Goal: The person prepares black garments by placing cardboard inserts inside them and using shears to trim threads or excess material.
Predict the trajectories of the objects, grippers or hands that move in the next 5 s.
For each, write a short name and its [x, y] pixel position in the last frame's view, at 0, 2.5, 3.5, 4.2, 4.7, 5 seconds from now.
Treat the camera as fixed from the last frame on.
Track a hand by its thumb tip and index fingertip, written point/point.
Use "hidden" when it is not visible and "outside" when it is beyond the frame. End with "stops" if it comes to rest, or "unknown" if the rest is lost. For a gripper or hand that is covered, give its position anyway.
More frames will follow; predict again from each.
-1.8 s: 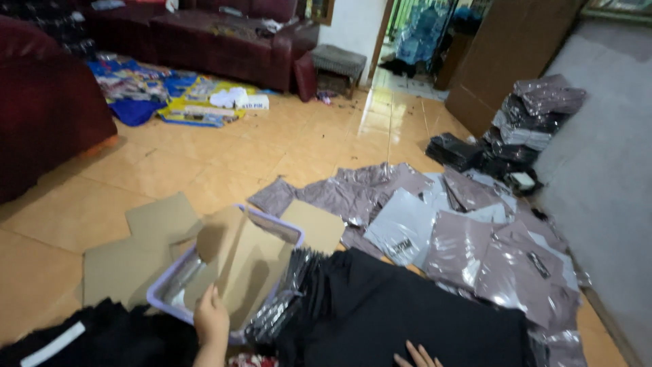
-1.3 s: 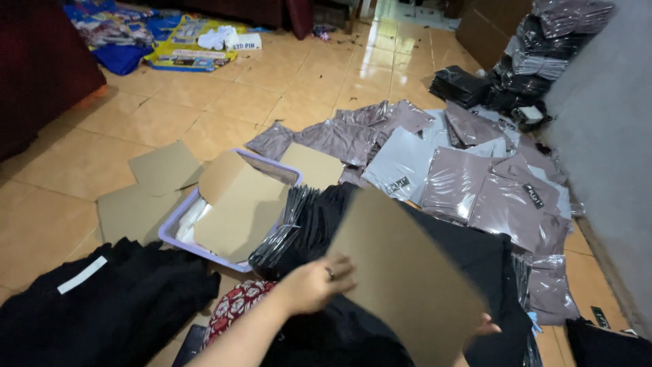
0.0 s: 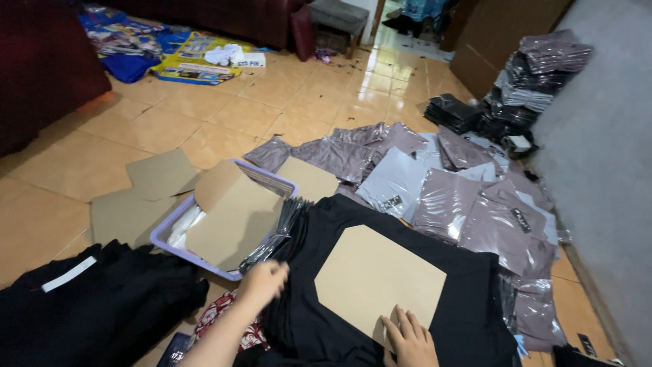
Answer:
brown cardboard insert: [379, 283] [408, 289] stops
black long-sleeved shirt: [448, 311] [419, 339] [403, 335] [402, 328] [402, 335] [414, 331]
left hand: [287, 264]/[285, 282] outside [311, 294]/[298, 283] [294, 283]/[288, 284] [292, 297]/[286, 288] [303, 296]/[302, 278]
right hand: [389, 351]/[384, 317] outside outside outside/[544, 359] outside [523, 363]/[544, 359]

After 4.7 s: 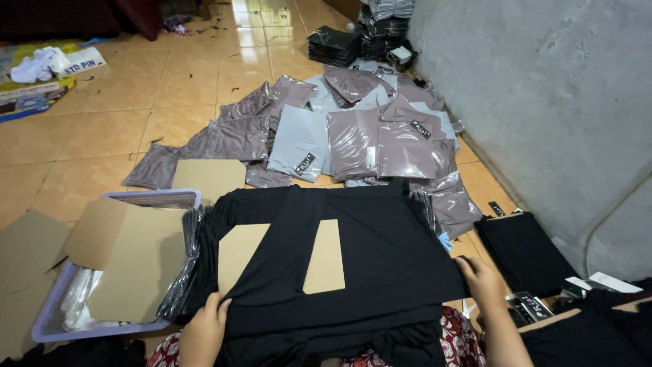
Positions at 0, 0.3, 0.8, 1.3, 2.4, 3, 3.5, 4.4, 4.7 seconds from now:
black long-sleeved shirt: [349, 280] [356, 273] [320, 264] [339, 235] [355, 287] [344, 279] [337, 263] [321, 276] [323, 280]
left hand: [231, 305]/[222, 299] [240, 298]/[231, 283] [270, 307]/[272, 283] [263, 292]/[251, 266] [254, 300]/[256, 283] [247, 313]/[254, 312] [301, 310]/[303, 278] [218, 213]/[217, 207] [225, 202]/[215, 212]
right hand: [459, 259]/[459, 267] [446, 254]/[460, 241] [318, 229]/[317, 219] [325, 253]/[325, 259] [405, 173]/[403, 164] [460, 274]/[445, 276] [331, 296]/[328, 266] [305, 248]/[309, 231] [300, 251]/[302, 235]

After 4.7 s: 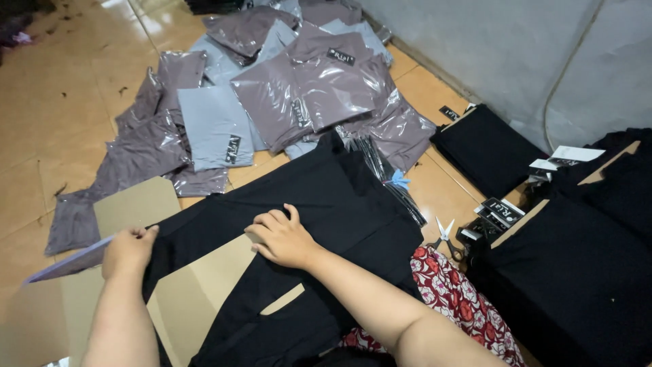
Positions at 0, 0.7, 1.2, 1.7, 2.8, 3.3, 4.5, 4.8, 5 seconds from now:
black long-sleeved shirt: [295, 260] [284, 265] [262, 274] [257, 284] [238, 305] [230, 320] [266, 296] [267, 294] [261, 299]
left hand: [155, 227]/[149, 242] [127, 223]/[132, 227] [185, 333]/[185, 334] [176, 347]/[180, 348] outside/[151, 342] outside/[151, 344] [185, 366]/[181, 351] stops
right hand: [255, 248]/[249, 230] [260, 241]/[241, 216] [264, 251]/[241, 236] [370, 193]/[361, 194] [168, 250]/[179, 236] [183, 216]/[159, 231] [390, 224]/[386, 222] [372, 234]/[375, 234] [385, 238]/[384, 243]

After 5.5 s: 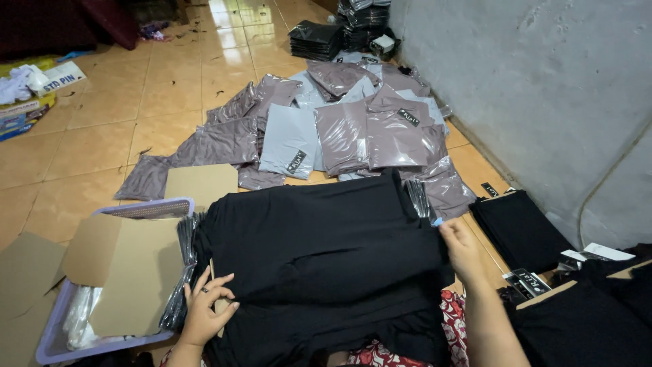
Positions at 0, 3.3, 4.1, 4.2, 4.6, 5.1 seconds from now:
black long-sleeved shirt: [324, 265] [293, 271] [344, 245] stops
black-handled scissors: hidden [468, 292] [465, 285] [470, 280] [500, 272] [439, 285]
left hand: [236, 304]/[231, 304] [168, 298]/[179, 282] [424, 266]/[427, 244] [421, 260]/[424, 246] [418, 251]/[417, 251] [415, 241]/[409, 249]
right hand: [442, 224]/[441, 233] [458, 294]/[470, 290] [455, 290]/[466, 288] [464, 282]/[471, 280] [494, 277]/[498, 263] [445, 305]/[446, 284]

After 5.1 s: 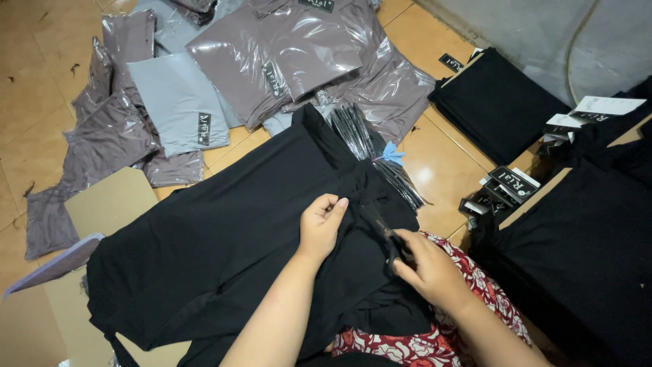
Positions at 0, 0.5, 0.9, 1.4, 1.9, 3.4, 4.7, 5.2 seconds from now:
left hand: [344, 201]/[340, 214] [348, 205]/[350, 210] [344, 200]/[342, 213] [346, 203]/[346, 213] [348, 202]/[350, 211] stops
right hand: [395, 262]/[394, 233] [388, 253]/[384, 227] [394, 260]/[394, 230] [385, 252]/[383, 227] [386, 251]/[390, 219] [391, 262]/[388, 231] stops

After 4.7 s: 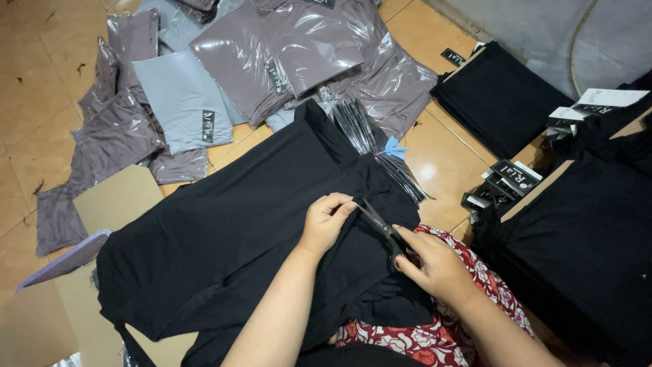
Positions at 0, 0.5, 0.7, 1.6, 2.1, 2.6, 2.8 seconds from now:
black-handled scissors: [388, 231] [387, 230] [387, 230] [450, 193] [447, 194] [414, 212] [415, 202]
left hand: [354, 204]/[354, 206] [353, 199]/[356, 203] [353, 200]/[357, 205] [355, 204]/[358, 202] [368, 216]/[375, 211] [374, 226]/[377, 221] [373, 226]/[377, 221]
right hand: [399, 259]/[396, 228] [395, 257]/[393, 228] [396, 256]/[393, 228] [448, 196]/[454, 186] [423, 200]/[447, 172] [401, 212]/[410, 202] [404, 206]/[410, 192]

